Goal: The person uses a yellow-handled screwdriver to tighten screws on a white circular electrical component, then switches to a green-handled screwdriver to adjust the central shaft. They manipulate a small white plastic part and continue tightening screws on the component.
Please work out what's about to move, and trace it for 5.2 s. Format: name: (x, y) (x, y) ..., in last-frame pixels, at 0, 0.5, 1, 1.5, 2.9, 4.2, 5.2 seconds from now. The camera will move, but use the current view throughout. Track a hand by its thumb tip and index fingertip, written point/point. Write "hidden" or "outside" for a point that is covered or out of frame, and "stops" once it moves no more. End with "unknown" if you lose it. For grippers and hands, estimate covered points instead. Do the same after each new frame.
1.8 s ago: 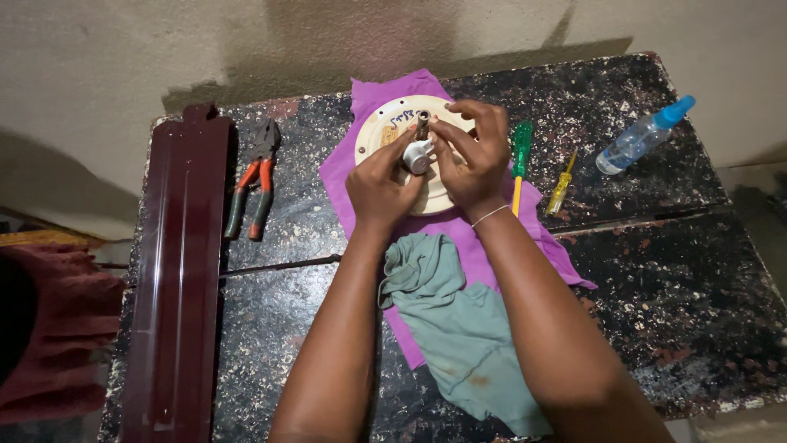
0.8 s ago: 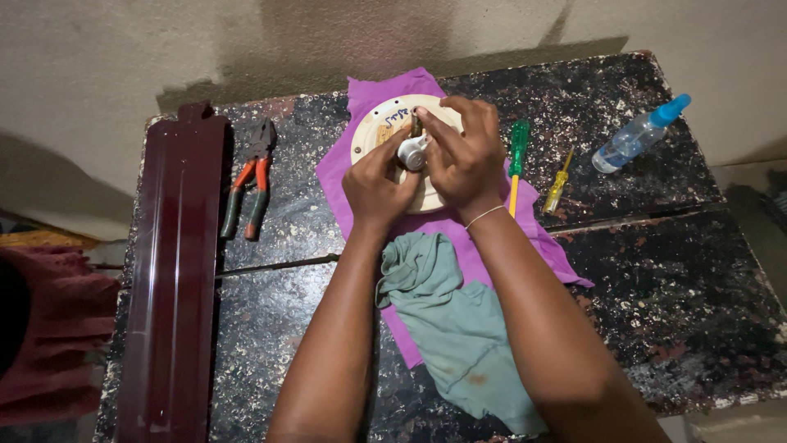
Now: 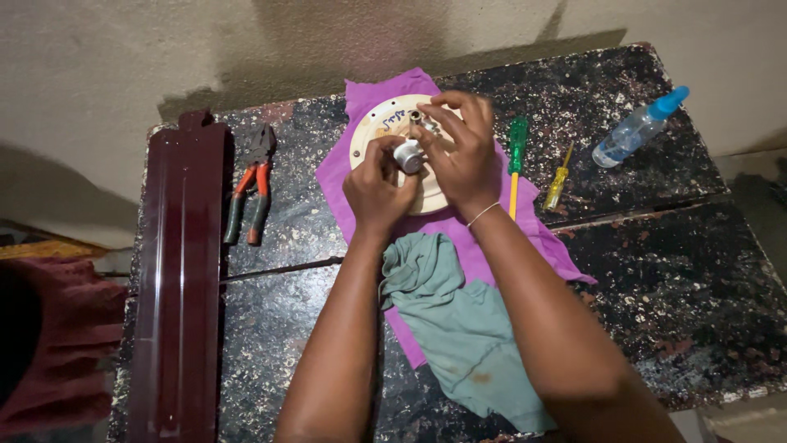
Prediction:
silver capacitor with white plastic bracket: (409, 156) (413, 158) (415, 156) (417, 159) (407, 153) (478, 117) (450, 133)
left hand: (417, 163)/(400, 143) (416, 164)/(403, 145) (411, 165)/(403, 143) (410, 169)/(396, 132) (428, 164)/(385, 137) (420, 154)/(412, 129) (415, 152)/(411, 131)
right hand: (416, 132)/(425, 111) (412, 129)/(413, 121) (429, 129)/(419, 116) (440, 144)/(425, 117) (447, 153)/(432, 116) (485, 111)/(487, 97) (449, 142)/(468, 117)

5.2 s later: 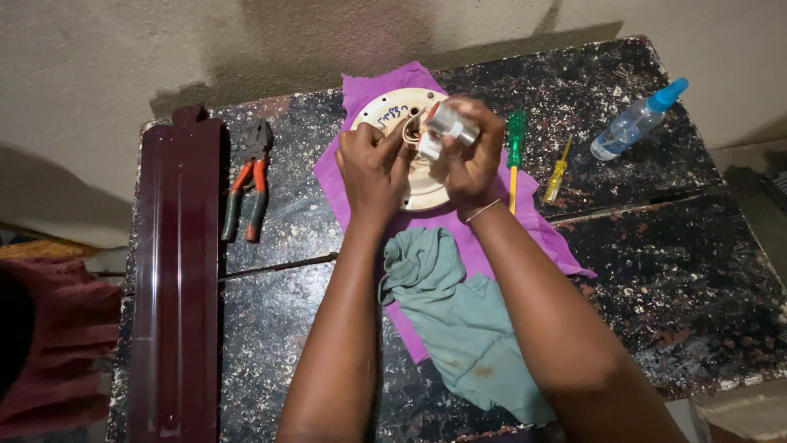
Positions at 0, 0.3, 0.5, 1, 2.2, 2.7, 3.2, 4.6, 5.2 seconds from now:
silver capacitor with white plastic bracket: (449, 124) (454, 109) (451, 107) (453, 105) (439, 124) (430, 141) (428, 139) (437, 136) (435, 132)
left hand: (413, 144)/(409, 123) (414, 144)/(408, 130) (412, 144)/(407, 128) (413, 146)/(403, 107) (432, 158)/(410, 129) (419, 161)/(405, 128) (422, 159)/(409, 123) (419, 158)/(410, 122) (414, 150)/(404, 117)
right hand: (449, 133)/(467, 108) (455, 115)/(461, 89) (451, 109)/(454, 83) (452, 111)/(455, 81) (445, 132)/(442, 126) (449, 138)/(439, 137) (443, 132)/(434, 125) (439, 139)/(430, 123) (432, 130)/(429, 119)

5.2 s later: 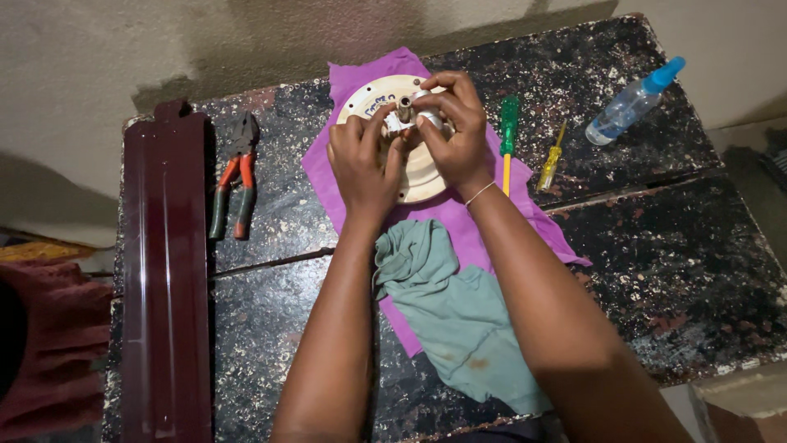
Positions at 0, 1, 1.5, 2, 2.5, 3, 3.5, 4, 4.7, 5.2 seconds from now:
silver capacitor with white plastic bracket: (423, 122) (423, 120) (424, 115) (415, 123) (406, 131) (415, 138) (418, 137) (412, 130) (423, 116) (416, 97)
left hand: (402, 141)/(391, 107) (411, 140)/(372, 98) (381, 140)/(353, 102) (386, 140)/(358, 104) (388, 139)/(364, 98) (390, 141)/(389, 106) (390, 139)/(389, 108) (385, 137)/(380, 107) (396, 136)/(386, 109) (391, 130)/(381, 102)
right hand: (420, 120)/(416, 108) (418, 118)/(418, 105) (424, 121)/(421, 97) (398, 150)/(394, 136) (405, 139)/(408, 129) (432, 108)/(433, 111) (479, 82)/(471, 82) (456, 106)/(451, 97) (464, 96)/(466, 84) (415, 128)/(417, 118)

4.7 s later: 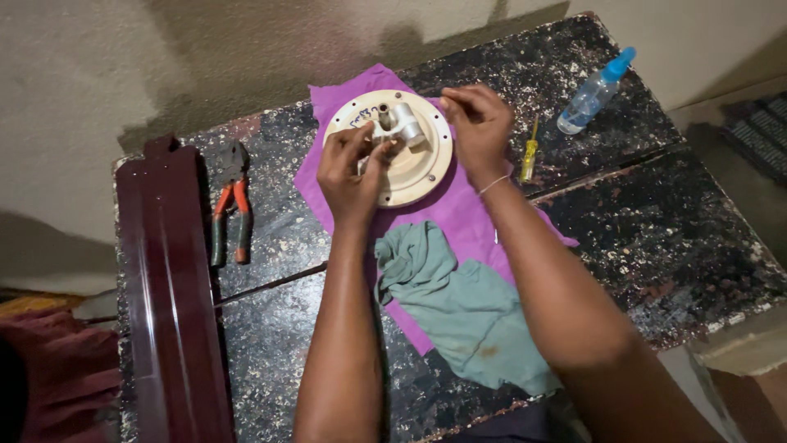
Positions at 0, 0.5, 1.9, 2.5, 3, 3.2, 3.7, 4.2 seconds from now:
silver capacitor with white plastic bracket: (407, 126) (398, 109) stops
right hand: (442, 103)/(442, 92) (401, 137)/(403, 128) (394, 150)/(395, 133) (388, 146)/(398, 141) stops

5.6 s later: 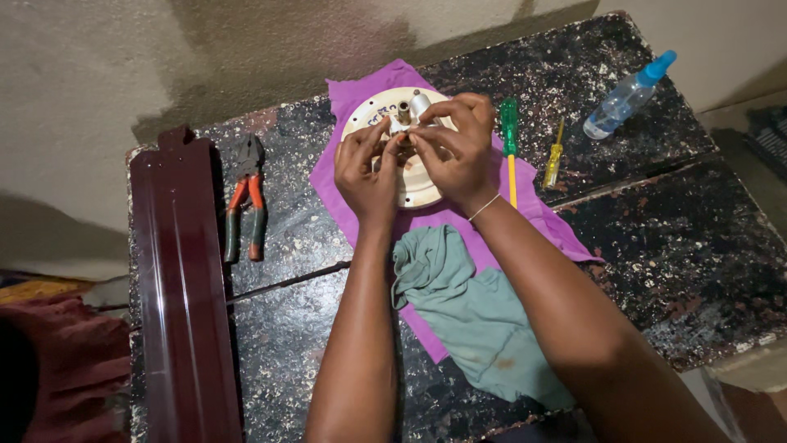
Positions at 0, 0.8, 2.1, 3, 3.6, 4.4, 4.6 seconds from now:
green screwdriver handle: (509, 126) (509, 126) hidden (585, 40) (541, 250) (525, 262) (522, 264)
yellow screwdriver shaft: (513, 181) (513, 181) hidden (534, 142) (469, 167) (459, 182) (458, 182)
left hand: (398, 140)/(386, 118) (397, 139)/(386, 118) (394, 137)/(387, 121) (400, 139)/(388, 125) (401, 139)/(389, 125) (407, 136)/(388, 135) (406, 136)/(387, 135)
right hand: (413, 138)/(415, 132) (412, 137)/(414, 131) (448, 107)/(452, 103) (539, 116)/(538, 125) (476, 179)/(472, 166) (461, 189)/(458, 177) (459, 190)/(457, 180)

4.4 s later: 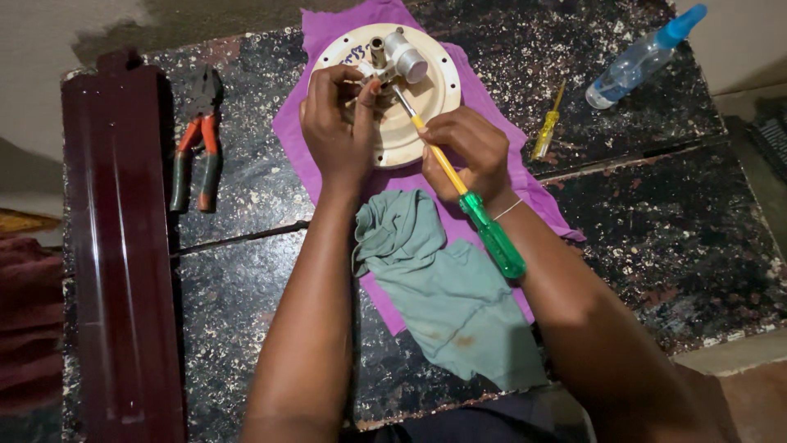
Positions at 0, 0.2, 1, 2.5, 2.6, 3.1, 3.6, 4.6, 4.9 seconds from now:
green screwdriver handle: (493, 236) (490, 238) (499, 243) (391, 137) (357, 128) (279, 161) (256, 132) (277, 118) (275, 118)
yellow screwdriver shaft: (430, 141) (430, 142) (442, 141) (446, 148) (424, 148) (343, 178) (411, 202) (370, 202) (370, 202)
left hand: (377, 82)/(355, 79) (376, 82)/(354, 79) (375, 83)/(355, 79) (308, 124)/(327, 78) (294, 140)/(347, 82) (265, 152)/(292, 139) (244, 129)/(267, 112) (267, 112)/(290, 109) (266, 111)/(277, 102)
right hand: (431, 150)/(429, 136) (429, 151)/(427, 139) (439, 148)/(438, 133) (438, 141)/(443, 140) (427, 145)/(432, 141) (370, 193)/(371, 180) (400, 180)/(405, 178) (372, 204)/(384, 206) (369, 204)/(384, 204)

